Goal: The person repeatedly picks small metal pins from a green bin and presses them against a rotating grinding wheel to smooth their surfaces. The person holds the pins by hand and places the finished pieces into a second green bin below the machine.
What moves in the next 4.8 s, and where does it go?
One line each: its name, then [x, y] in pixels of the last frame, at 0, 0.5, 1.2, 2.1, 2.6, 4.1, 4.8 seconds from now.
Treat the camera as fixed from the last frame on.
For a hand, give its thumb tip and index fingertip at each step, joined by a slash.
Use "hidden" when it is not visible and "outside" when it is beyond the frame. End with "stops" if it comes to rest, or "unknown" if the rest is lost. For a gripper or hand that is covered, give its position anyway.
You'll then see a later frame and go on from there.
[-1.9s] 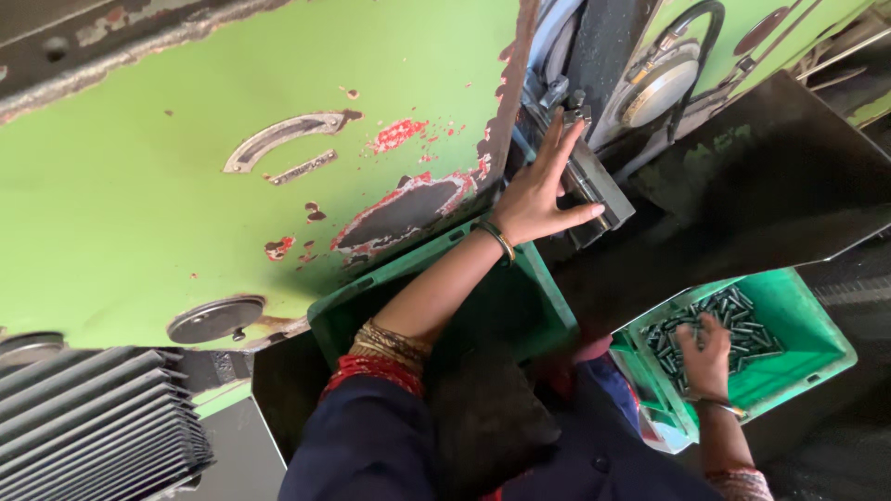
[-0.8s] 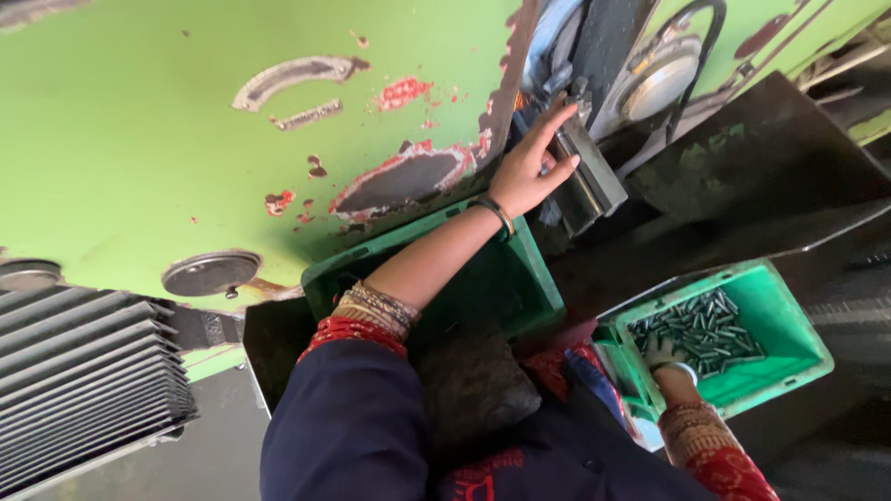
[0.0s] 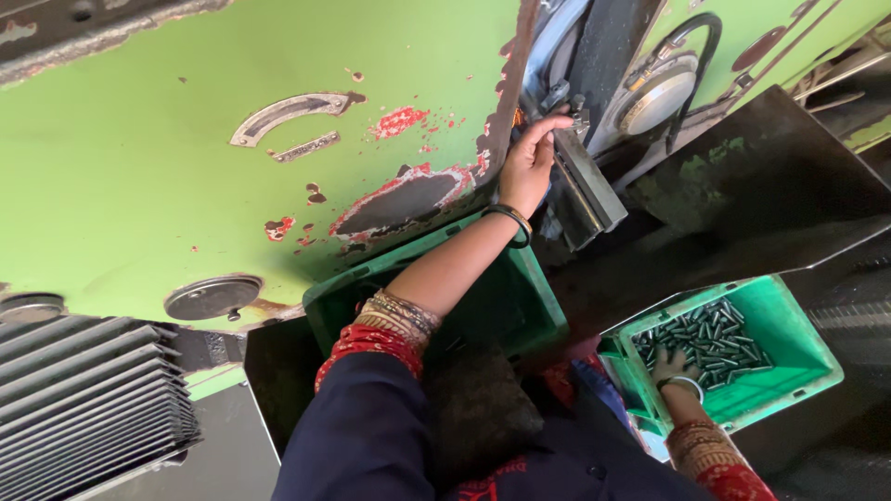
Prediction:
handful of small metal pins: hidden hidden [673, 352] [688, 361] [714, 379] [611, 254] [628, 255]
left hand: [552, 140]/[567, 126] [564, 157]/[563, 116] [569, 159]/[564, 117] [572, 162]/[566, 118] [578, 163]/[561, 108] [596, 229]/[570, 110] [593, 217]/[567, 110]
right hand: [650, 339]/[660, 334] [649, 333]/[659, 330] [683, 330]/[674, 317] [714, 350]/[700, 334] [729, 355]/[721, 357] [621, 237]/[638, 240] [639, 238]/[658, 233]

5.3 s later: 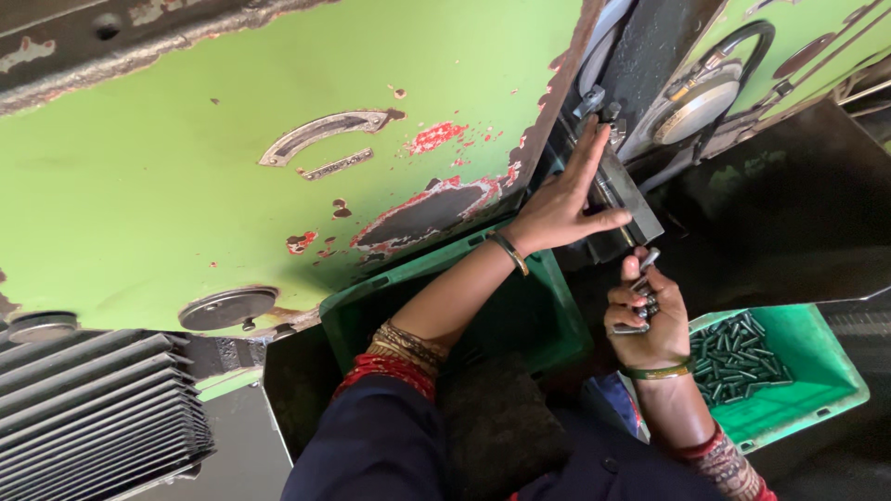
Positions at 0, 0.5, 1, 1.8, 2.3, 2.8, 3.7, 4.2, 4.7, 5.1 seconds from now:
handful of small metal pins: [643, 296] [628, 290] [629, 308] [629, 307] [633, 293] [625, 306] [611, 305] [627, 306] [642, 303] [631, 304]
left hand: [627, 221]/[601, 122] [629, 247]/[607, 128] [622, 208]/[601, 126] [623, 209]/[605, 129] [628, 250]/[608, 131] [623, 205]/[606, 128] [627, 215]/[604, 130] [623, 203]/[610, 129] [630, 222]/[610, 130] [626, 246]/[605, 136]
right hand: [653, 268]/[646, 258] [643, 253]/[634, 253] [654, 277]/[636, 273] [649, 279]/[640, 268] [656, 256]/[647, 254] [634, 284]/[631, 260] [623, 299]/[607, 262] [634, 292]/[614, 253] [653, 278]/[644, 252] [644, 269]/[638, 261]

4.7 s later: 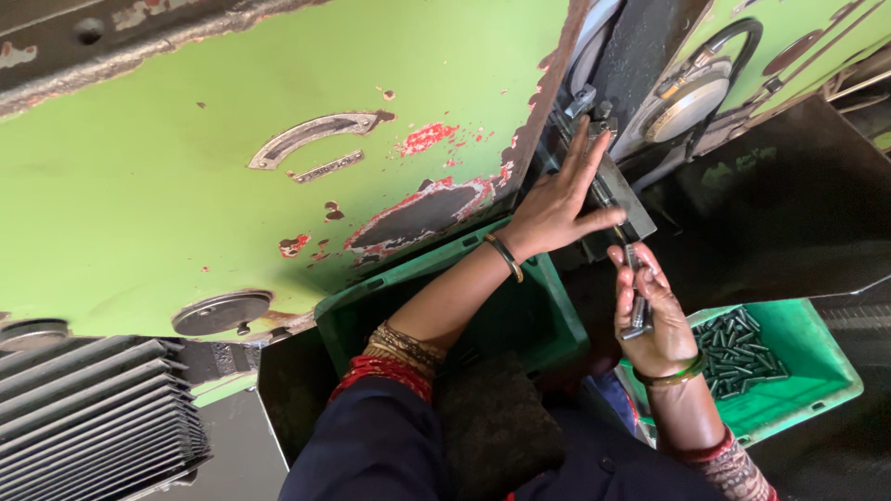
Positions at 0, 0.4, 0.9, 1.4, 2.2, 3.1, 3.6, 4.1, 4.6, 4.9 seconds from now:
handful of small metal pins: [638, 299] [626, 300] [626, 307] [634, 288] [634, 282] [625, 281] [610, 288] [622, 278] [614, 296] [633, 288]
left hand: [624, 219]/[602, 126] [620, 242]/[597, 133] [621, 206]/[598, 125] [623, 245]/[600, 132] [614, 200]/[604, 130] [625, 236]/[603, 128] [619, 208]/[602, 131] [624, 239]/[601, 129] [618, 208]/[602, 129] [620, 205]/[602, 125]
right hand: [648, 274]/[639, 248] [639, 265]/[633, 257] [639, 282]/[636, 262] [647, 260]/[671, 255] [652, 277]/[642, 260] [644, 260]/[637, 259] [633, 278]/[609, 259] [645, 250]/[637, 246] [617, 278]/[610, 256] [645, 265]/[642, 251]

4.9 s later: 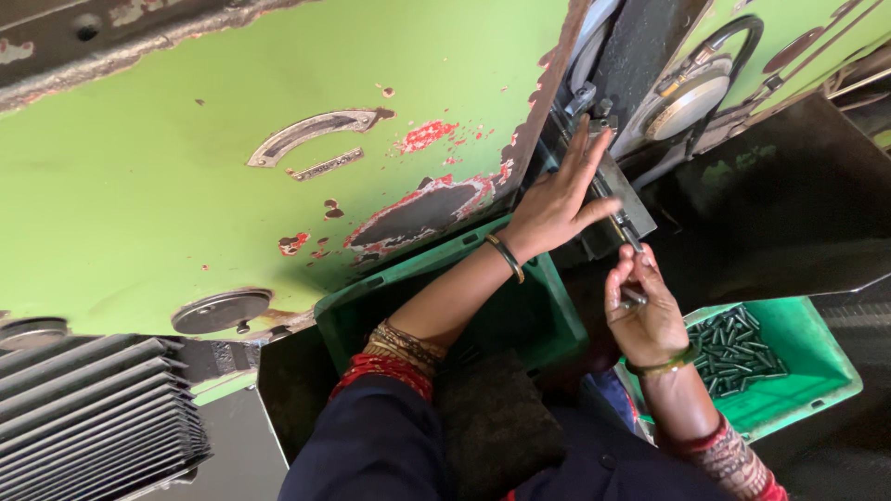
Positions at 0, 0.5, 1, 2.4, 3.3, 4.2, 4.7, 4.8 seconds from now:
handful of small metal pins: [633, 288] [612, 298] [628, 285] [602, 278] hidden hidden hidden hidden
left hand: [621, 205]/[603, 124] [623, 223]/[601, 128] [622, 207]/[603, 124] [624, 230]/[605, 130] [624, 250]/[606, 130] [615, 214]/[602, 127] [601, 192]/[598, 133] [596, 184]/[596, 131]
right hand: [645, 265]/[643, 250] [631, 284]/[602, 258] [649, 257]/[639, 249] [622, 273]/[606, 262] [636, 243]/[638, 247] [641, 354]/[680, 312] [654, 344]/[661, 332] [661, 340]/[671, 335]

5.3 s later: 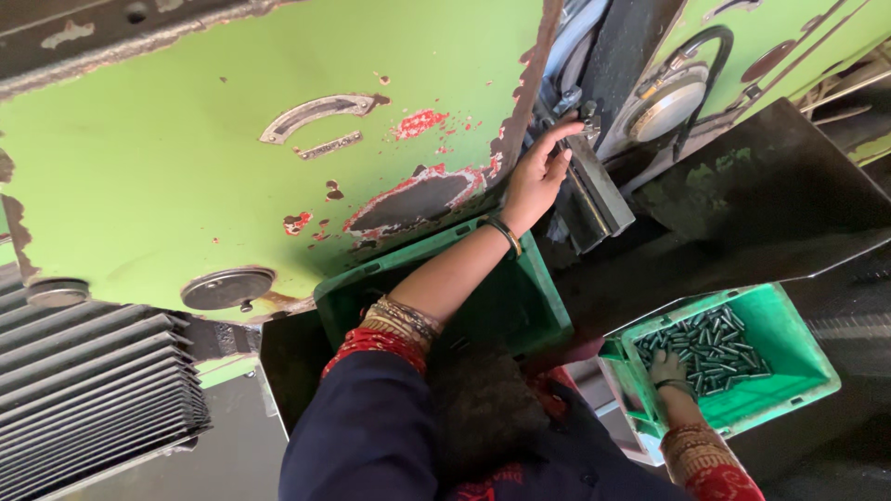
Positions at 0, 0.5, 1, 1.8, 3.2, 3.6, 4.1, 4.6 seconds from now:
handful of small metal pins: hidden hidden hidden hidden hidden hidden [741, 362] [670, 336]
left hand: [571, 154]/[581, 124] [565, 140]/[580, 125] [569, 163]/[557, 120] [581, 172]/[573, 120] [569, 176]/[564, 126] [566, 175]/[557, 122] [577, 173]/[563, 119] [583, 165]/[569, 110]
right hand: [654, 330]/[663, 334] [661, 326]/[671, 340] [658, 311]/[719, 295] [668, 303]/[701, 292] [664, 327]/[678, 322] [756, 341]/[737, 330] [776, 369]/[763, 344] [691, 324]/[674, 302]

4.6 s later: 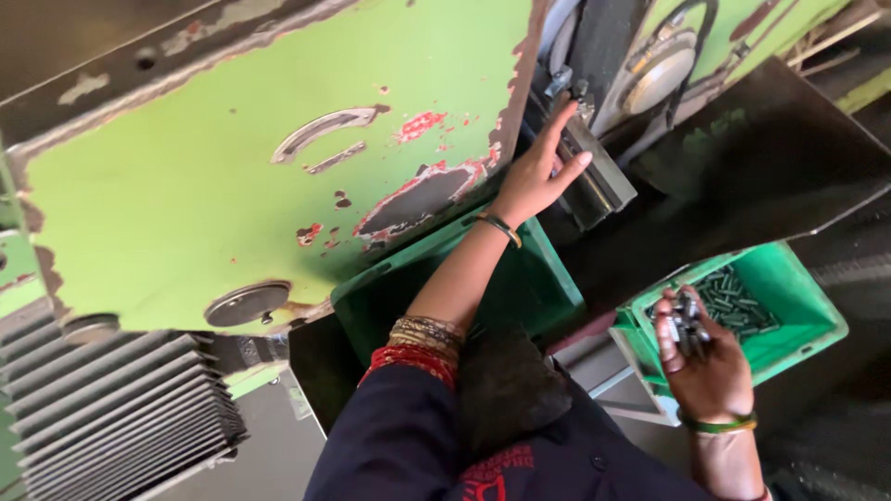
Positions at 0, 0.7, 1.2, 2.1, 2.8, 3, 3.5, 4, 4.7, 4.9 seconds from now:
handful of small metal pins: [688, 324] [612, 235] [604, 253] [608, 252] [610, 242] [608, 251] [609, 237] [616, 254] [601, 256] [598, 263]
left hand: [587, 159]/[568, 103] [600, 191]/[568, 89] [597, 166]/[568, 88] [595, 155]/[577, 92] [605, 191]/[577, 94] [600, 168]/[576, 93] [606, 197]/[577, 90] [598, 170]/[575, 94] [602, 190]/[578, 98] [601, 177]/[579, 98]
right hand: [708, 311]/[690, 289] [625, 216]/[628, 206] [614, 239]/[605, 225] [622, 232]/[612, 224] [626, 213]/[621, 211] [627, 235]/[614, 227] [624, 211]/[614, 206] [623, 236]/[618, 216] [625, 241]/[611, 238] [619, 243]/[606, 231]

